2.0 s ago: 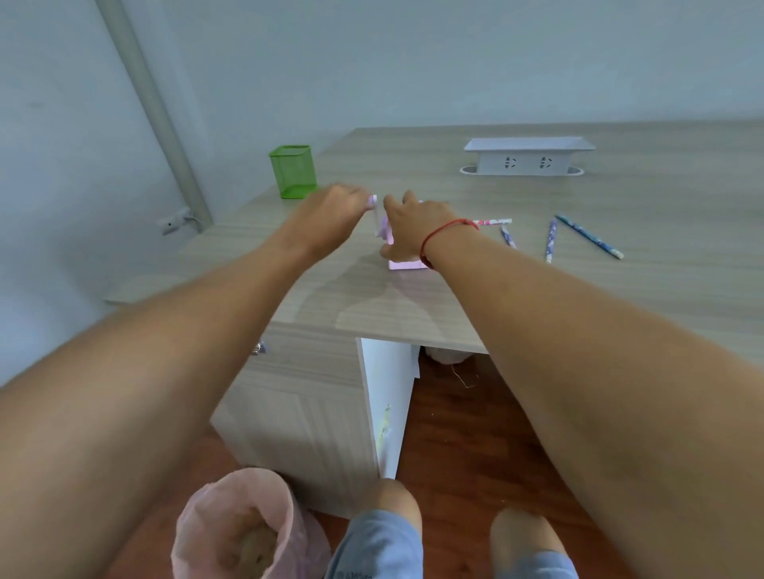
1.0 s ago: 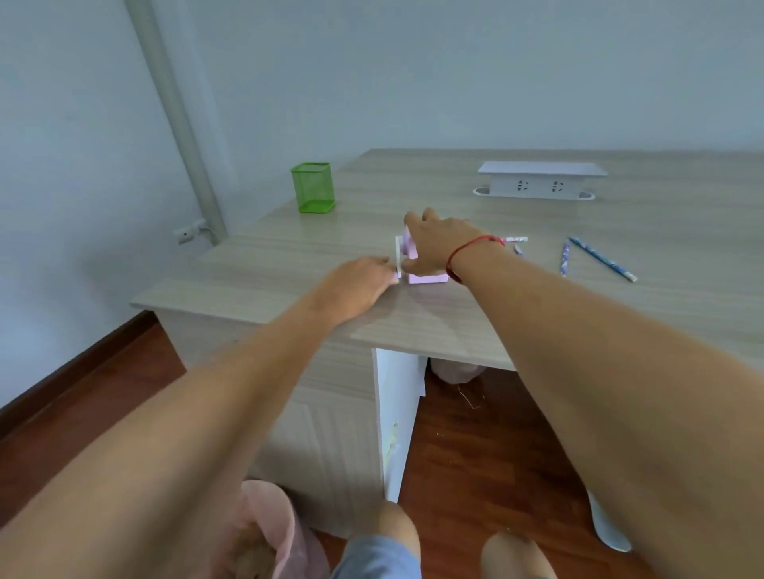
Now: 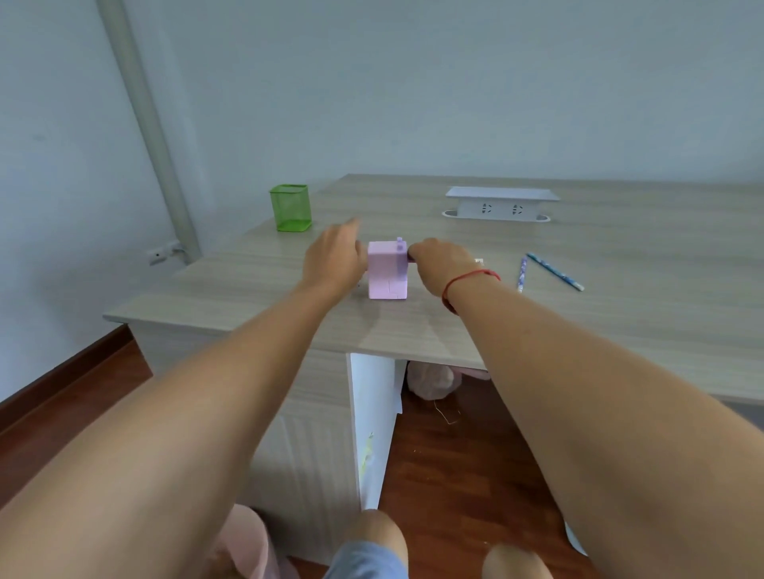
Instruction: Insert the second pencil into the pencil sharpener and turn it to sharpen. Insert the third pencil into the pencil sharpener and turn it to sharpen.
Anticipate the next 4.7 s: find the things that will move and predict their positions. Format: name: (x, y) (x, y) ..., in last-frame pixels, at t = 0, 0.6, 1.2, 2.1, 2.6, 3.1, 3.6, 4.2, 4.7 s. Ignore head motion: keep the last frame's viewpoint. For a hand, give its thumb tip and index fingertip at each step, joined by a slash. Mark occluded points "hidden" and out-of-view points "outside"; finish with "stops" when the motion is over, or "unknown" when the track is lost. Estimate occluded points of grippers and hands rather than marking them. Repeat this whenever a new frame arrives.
pink crank pencil sharpener: (387, 270) (393, 272) (394, 273) (403, 274) (412, 273) (415, 272) (416, 271) (416, 271) (410, 280)
pink patterned pencil: (477, 261) (418, 257) (422, 260) (484, 255) (480, 268) (508, 287) stops
purple patterned pencil: (522, 275) (522, 275) (522, 275) hidden hidden hidden hidden (509, 236) (475, 260)
left hand: (349, 238)/(352, 228) (383, 237)/(380, 257) (385, 238)/(384, 255) (390, 242)/(392, 260) (399, 238)/(401, 254) (401, 240)/(404, 254) (402, 237)/(404, 249) (400, 238)/(401, 257) (398, 244)/(395, 265)
right hand: (433, 256)/(416, 252) (434, 246)/(425, 248) (440, 239)/(430, 243) (499, 254)/(495, 250) (476, 256)/(476, 257) (488, 258)/(494, 258) (535, 267)/(529, 267) (524, 254)/(529, 243) (503, 259)/(490, 251)

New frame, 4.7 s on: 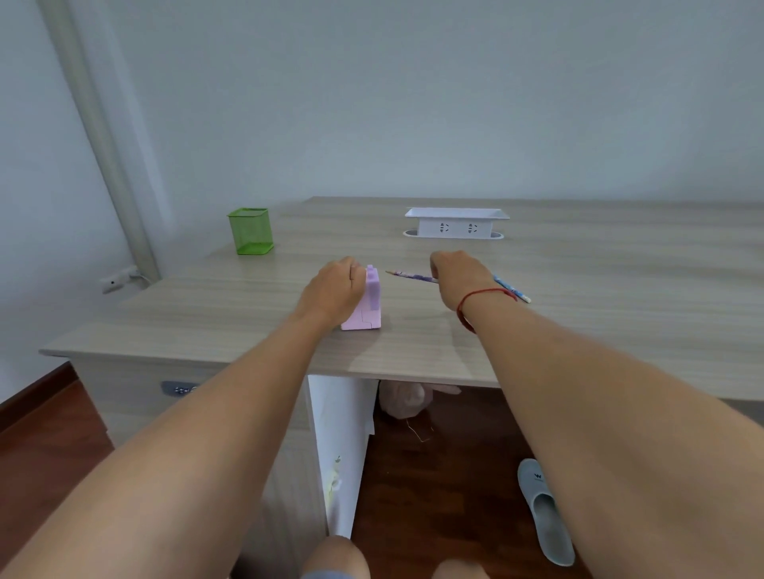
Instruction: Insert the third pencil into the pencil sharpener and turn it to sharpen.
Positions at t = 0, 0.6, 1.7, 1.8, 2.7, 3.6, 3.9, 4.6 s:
pink crank pencil sharpener: (365, 300) (366, 301) (368, 302) (367, 301) (350, 305) stops
purple patterned pencil: (424, 278) (419, 292) (400, 288) (399, 288) (430, 279) stops
left hand: (352, 265)/(350, 285) (351, 265)/(351, 285) (355, 262)/(355, 272) (354, 262)/(354, 271) (320, 317)/(320, 327) (311, 267)/(312, 272) (312, 320)/(314, 320) (317, 260)/(317, 265)
right hand: (452, 276)/(441, 269) (451, 285)/(436, 280) (409, 291)/(404, 279) (409, 291)/(404, 279) (353, 323)/(347, 279) (339, 307)/(348, 274) (336, 310)/(348, 275) (345, 296)/(352, 269)

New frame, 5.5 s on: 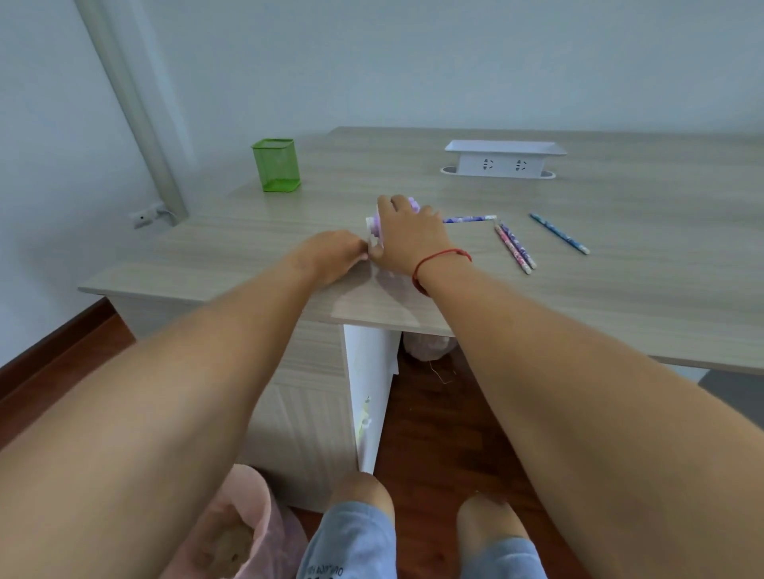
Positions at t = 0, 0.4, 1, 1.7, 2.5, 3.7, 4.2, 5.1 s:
left hand: (363, 253)/(361, 258) (344, 214)/(350, 218) (357, 230)/(357, 235) (357, 220)/(353, 225) (352, 203)/(355, 215) (353, 194)/(359, 202) (371, 225)/(367, 228) (359, 195)/(360, 200)
right hand: (373, 244)/(386, 211) (385, 239)/(388, 206) (387, 238)/(392, 204) (381, 238)/(387, 207) (383, 234)/(389, 203) (385, 234)/(389, 197) (383, 226)/(391, 197) (383, 224)/(392, 193)

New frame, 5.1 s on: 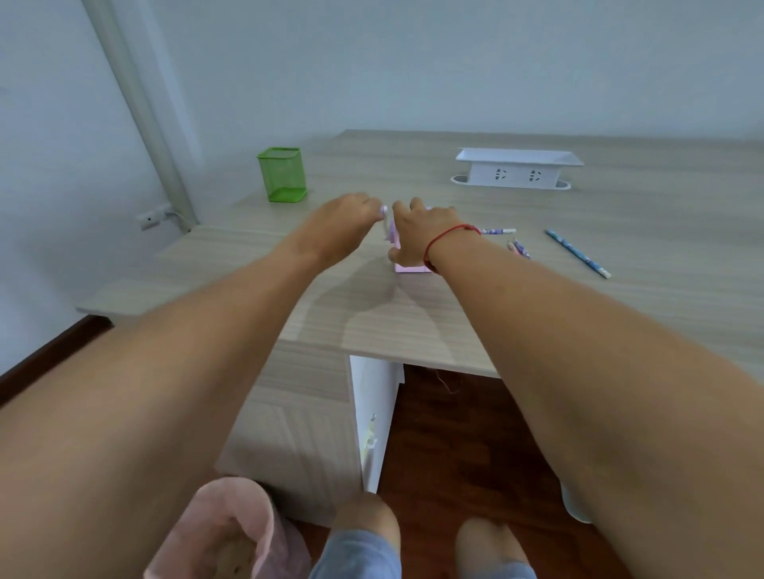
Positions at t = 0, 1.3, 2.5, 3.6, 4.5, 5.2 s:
pink crank pencil sharpener: (405, 245) (408, 249) (417, 255) (417, 248) (400, 257) (397, 258)
purple patterned pencil: (495, 232) (495, 232) (495, 232) (495, 232) (495, 232) (500, 255)
left hand: (367, 215)/(368, 219) (383, 247)/(378, 250) (389, 209)/(380, 218) (382, 207)/(375, 216) (361, 254)/(359, 258) (388, 217)/(390, 240)
right hand: (392, 245)/(402, 211) (394, 248)/(405, 216) (406, 254)/(414, 219) (402, 251)/(410, 216) (374, 267)/(395, 215) (443, 234)/(430, 234)

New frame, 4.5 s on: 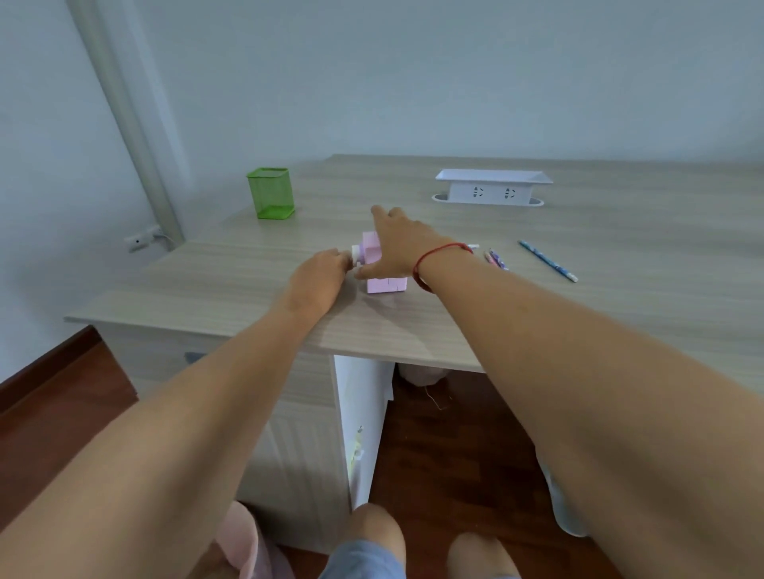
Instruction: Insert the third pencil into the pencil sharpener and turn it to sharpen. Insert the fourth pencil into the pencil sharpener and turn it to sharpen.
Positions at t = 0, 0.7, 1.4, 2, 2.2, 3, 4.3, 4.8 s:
pink crank pencil sharpener: (382, 265) (378, 265) (388, 264) (410, 263) (414, 262) (427, 258) (382, 273) (382, 272)
purple patterned pencil: (473, 247) (468, 252) (496, 248) (486, 262) (483, 262) (501, 282) stops
blue patterned pencil: (548, 261) (548, 261) (548, 261) (548, 261) (548, 261) (535, 249) (448, 254) (444, 254)
left hand: (345, 262)/(344, 268) (369, 227)/(372, 248) (374, 228)/(375, 251) (397, 227)/(395, 243) (403, 225)/(399, 244) (415, 223)/(411, 238) (371, 237)/(368, 258) (369, 236)/(368, 258)
right hand: (357, 273)/(376, 225) (421, 241)/(409, 243) (520, 238)/(514, 240) (487, 257)/(495, 269) (486, 259)/(490, 268) (555, 257)/(550, 250) (486, 245)/(462, 240) (485, 251)/(458, 244)

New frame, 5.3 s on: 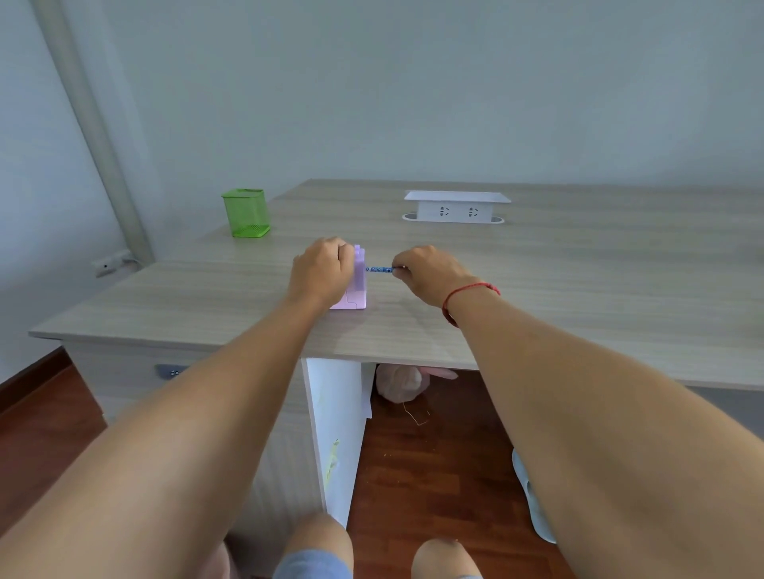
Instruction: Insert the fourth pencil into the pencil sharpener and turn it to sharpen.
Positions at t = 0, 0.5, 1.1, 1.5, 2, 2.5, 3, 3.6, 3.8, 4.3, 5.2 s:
pink crank pencil sharpener: (352, 279) (353, 279) (342, 280) (335, 280) (340, 272) (335, 274) (339, 272) (338, 266) stops
blue patterned pencil: (388, 270) (374, 267) (398, 262) (414, 259) stops
left hand: (338, 244)/(339, 264) (338, 240)/(341, 253) (312, 281)/(320, 291) (307, 291)/(306, 297) (303, 250)/(298, 259) (305, 245)/(289, 258) (317, 298)/(307, 309) (303, 260)/(298, 268) (308, 235)/(291, 246) (314, 289)/(306, 295) (314, 247)/(305, 257)
right hand: (400, 262)/(398, 268) (383, 257)/(382, 264) (366, 288)/(337, 233) (330, 299)/(330, 259) (333, 284)/(333, 251) (330, 282)/(332, 248) (329, 297)/(333, 256) (339, 283)/(334, 253) stops

